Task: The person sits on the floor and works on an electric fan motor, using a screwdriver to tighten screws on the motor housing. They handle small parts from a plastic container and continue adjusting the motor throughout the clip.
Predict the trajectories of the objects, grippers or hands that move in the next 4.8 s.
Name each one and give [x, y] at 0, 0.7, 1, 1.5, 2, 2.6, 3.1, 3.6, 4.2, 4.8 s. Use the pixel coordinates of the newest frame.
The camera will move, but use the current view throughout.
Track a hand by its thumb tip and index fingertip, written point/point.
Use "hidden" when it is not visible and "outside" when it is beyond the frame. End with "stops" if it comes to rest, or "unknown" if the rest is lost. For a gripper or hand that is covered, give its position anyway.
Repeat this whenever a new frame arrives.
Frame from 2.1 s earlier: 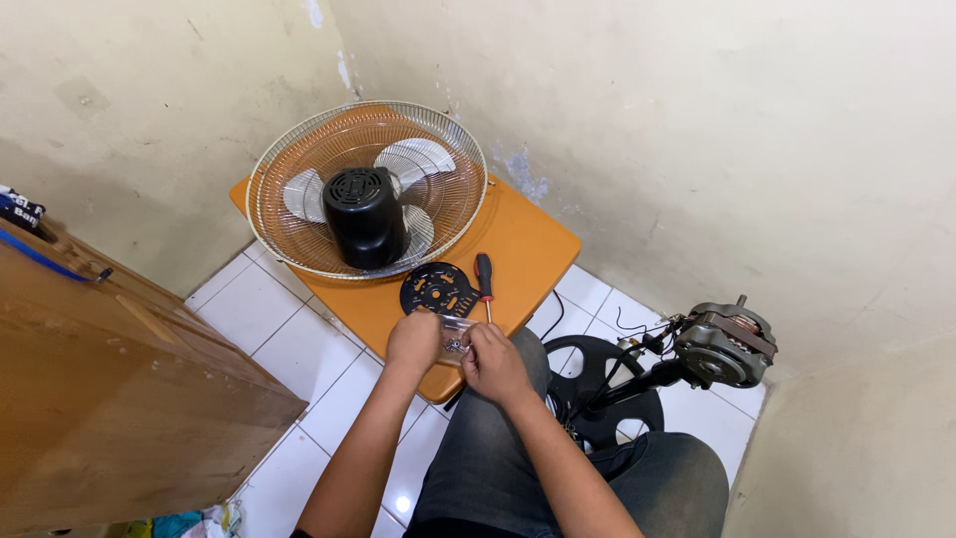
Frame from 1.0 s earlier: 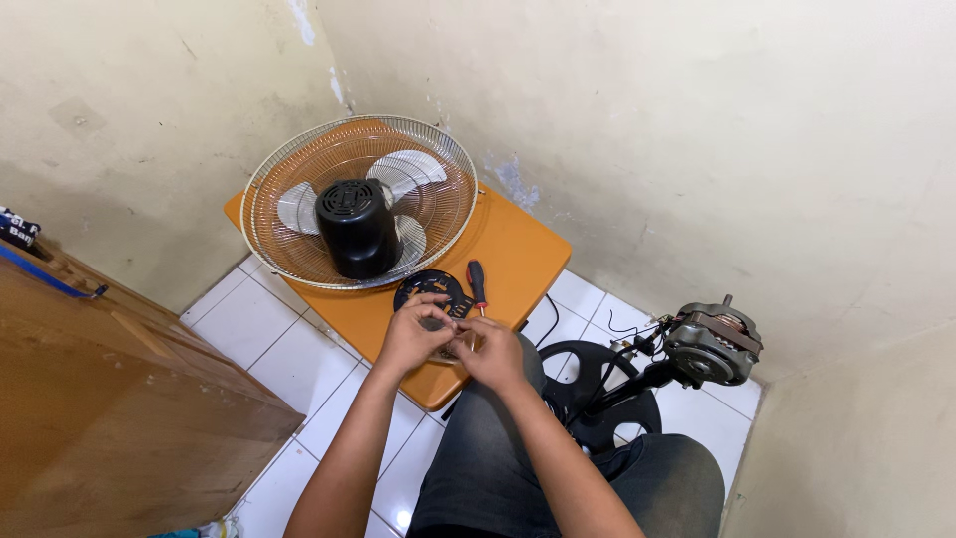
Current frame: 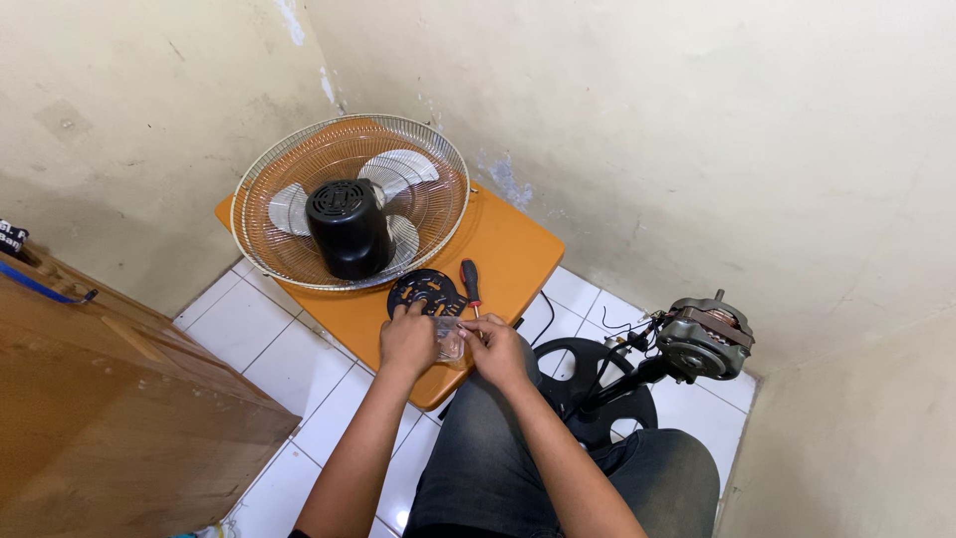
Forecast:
left hand: [433, 346]/[427, 333] [433, 350]/[415, 327] [449, 326]/[442, 318] [516, 343]/[519, 331] [579, 359]/[576, 345] [593, 362]/[591, 355] [505, 328]/[501, 321] [434, 341]/[434, 333] [414, 346]/[425, 339] [423, 355]/[428, 357]
right hand: [463, 333]/[461, 324] [461, 339]/[461, 332] [475, 313]/[470, 310] [532, 299]/[520, 301] [573, 337]/[571, 350] [597, 352]/[583, 358] [533, 345]/[535, 335] [460, 343]/[458, 337] [454, 346]/[450, 316] [452, 358]/[454, 334]

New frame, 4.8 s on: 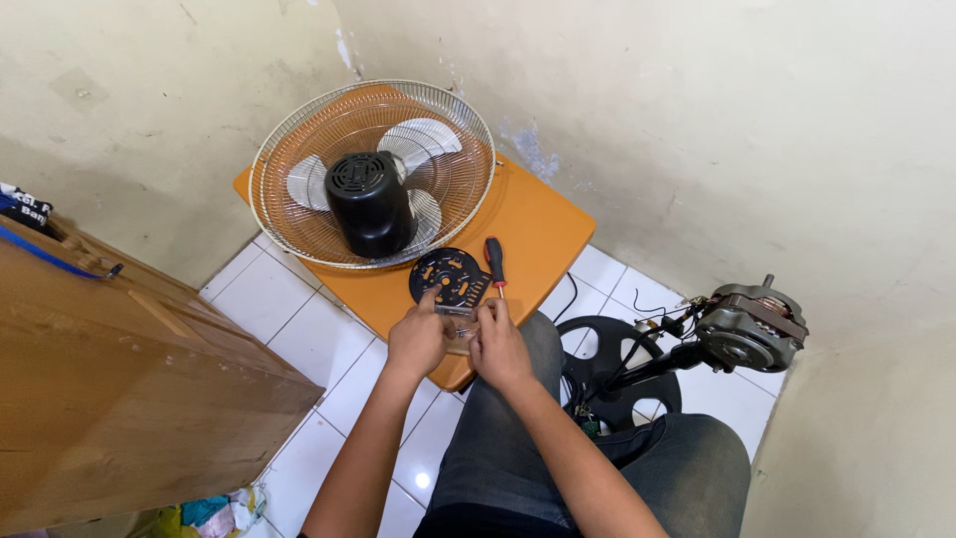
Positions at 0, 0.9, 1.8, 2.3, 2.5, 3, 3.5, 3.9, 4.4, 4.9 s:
black and red screwdriver: [496, 267] [496, 267] [496, 267] [496, 267] [496, 267] [493, 314] [507, 300] [570, 295] [637, 420] [636, 434]
small metal screw: hidden hidden [450, 302] [484, 299] [505, 295] [549, 302] [560, 308] [617, 331] [666, 383] [671, 380]
left hand: [445, 335]/[451, 338] [437, 329]/[444, 319] [448, 303]/[444, 299] [481, 296]/[489, 301] [502, 290]/[507, 290] [495, 284]/[503, 277] [499, 286]/[496, 279] [554, 307]/[560, 289] [626, 442]/[614, 434] [626, 456]/[612, 449]
right hand: [476, 339]/[477, 315] [481, 336]/[478, 315] [466, 322]/[475, 299] [492, 307]/[488, 291] [512, 299]/[510, 293] [550, 306]/[547, 296] [564, 314]/[560, 303] [622, 340]/[613, 328] [675, 390]/[666, 385] [677, 381]/[667, 379]

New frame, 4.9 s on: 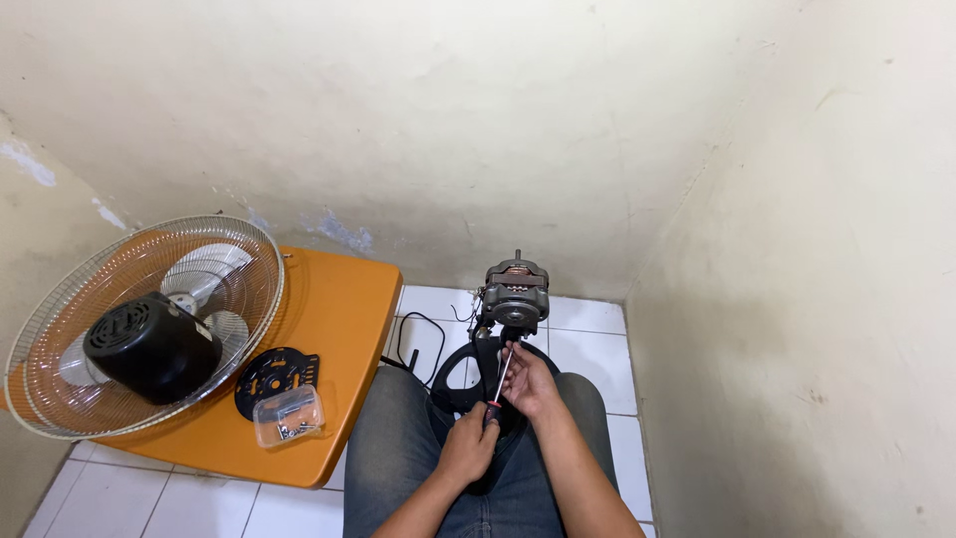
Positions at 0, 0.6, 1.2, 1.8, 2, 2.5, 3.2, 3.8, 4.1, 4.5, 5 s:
left hand: [495, 421]/[486, 423] [500, 415]/[495, 423] [502, 411]/[500, 417] [502, 412]/[502, 419] [502, 411]/[501, 418] [505, 407]/[506, 413] [506, 405]/[508, 411] [508, 403]/[508, 405] [499, 400]/[504, 403] [502, 408]/[495, 397] [489, 400]/[484, 396]
right hand: [515, 344]/[509, 346] [513, 342]/[506, 345] [514, 338]/[506, 341] [513, 337]/[505, 342] [512, 337]/[505, 341] [514, 339]/[506, 340] [513, 343]/[506, 343] [520, 336]/[533, 314] stops

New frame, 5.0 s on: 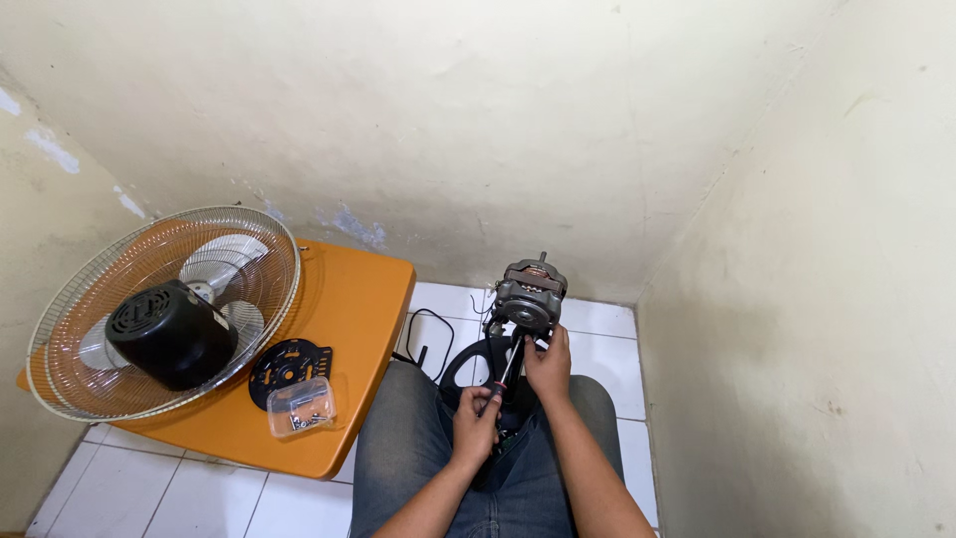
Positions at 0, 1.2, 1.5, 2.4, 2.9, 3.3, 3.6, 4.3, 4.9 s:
left hand: [498, 400]/[493, 395] [493, 406]/[481, 399] [489, 397]/[497, 413] [488, 398]/[488, 406] [490, 403]/[482, 401] [485, 401]/[472, 395] [487, 401]/[479, 402] stops

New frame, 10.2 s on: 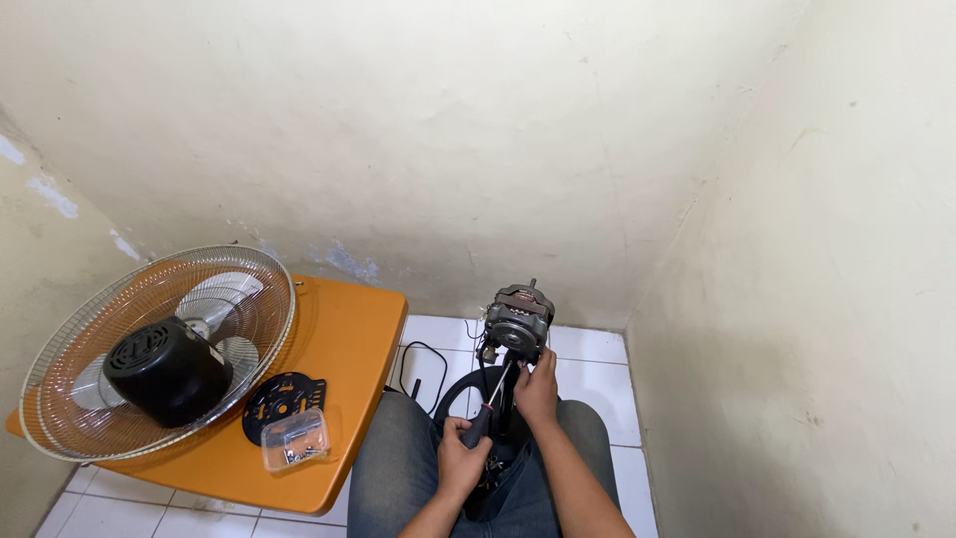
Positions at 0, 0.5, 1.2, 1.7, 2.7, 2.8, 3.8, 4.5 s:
left hand: [484, 437]/[468, 427] [477, 422]/[475, 428] [478, 435]/[462, 428] [475, 427]/[474, 432] [480, 433]/[463, 425] [481, 429]/[467, 425] [475, 427]/[454, 414] [457, 417]/[464, 429]

